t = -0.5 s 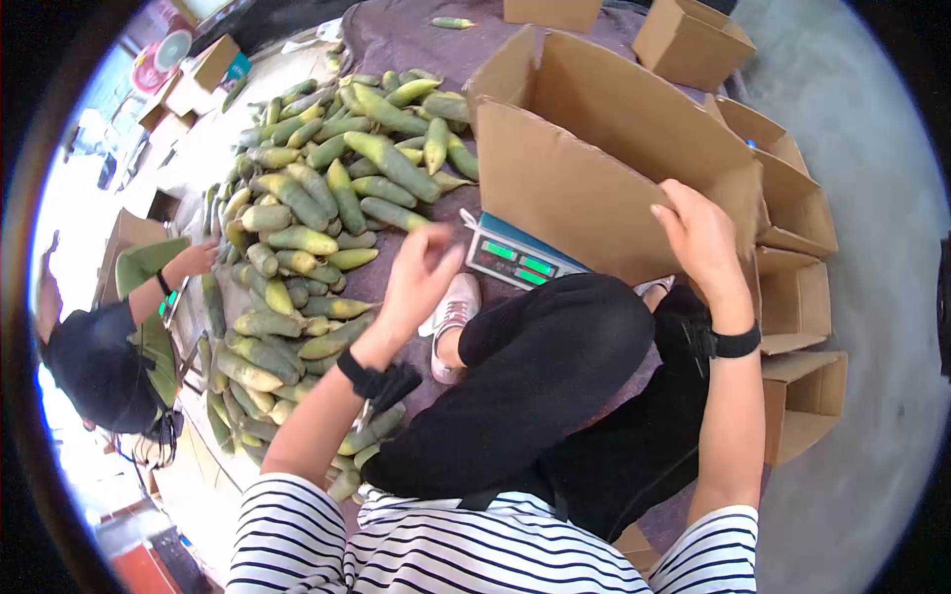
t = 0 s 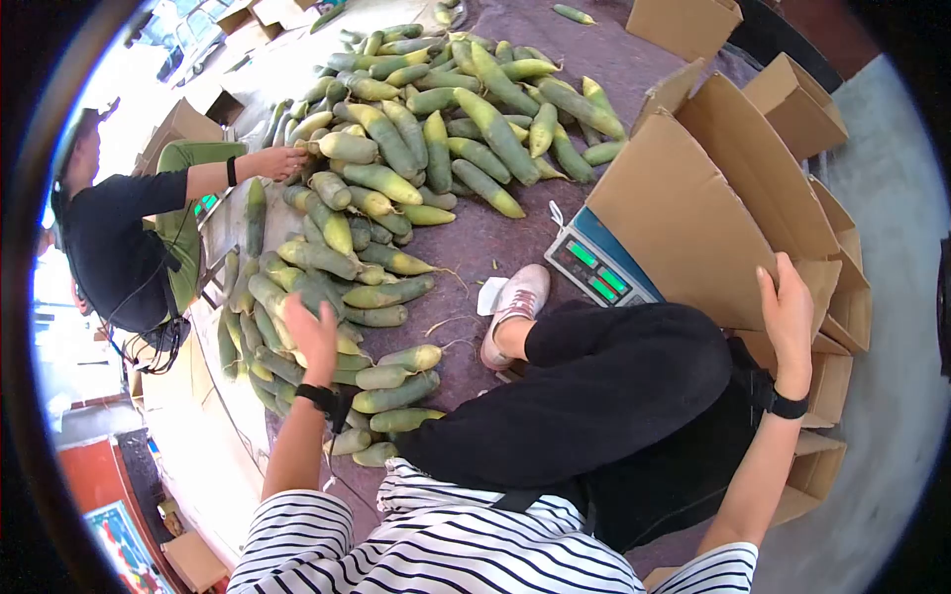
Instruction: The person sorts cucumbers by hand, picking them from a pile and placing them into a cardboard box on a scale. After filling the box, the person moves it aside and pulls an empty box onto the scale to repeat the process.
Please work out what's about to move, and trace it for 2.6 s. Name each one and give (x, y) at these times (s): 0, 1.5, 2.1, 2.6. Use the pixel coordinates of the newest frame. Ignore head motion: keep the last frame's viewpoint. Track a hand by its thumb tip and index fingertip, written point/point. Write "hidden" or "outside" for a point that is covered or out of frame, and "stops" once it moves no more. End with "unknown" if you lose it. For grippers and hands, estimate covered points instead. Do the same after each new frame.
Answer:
left hand: (326, 307)/(304, 294) (733, 162)/(756, 118) (444, 320)/(439, 300) (328, 272)/(326, 286)

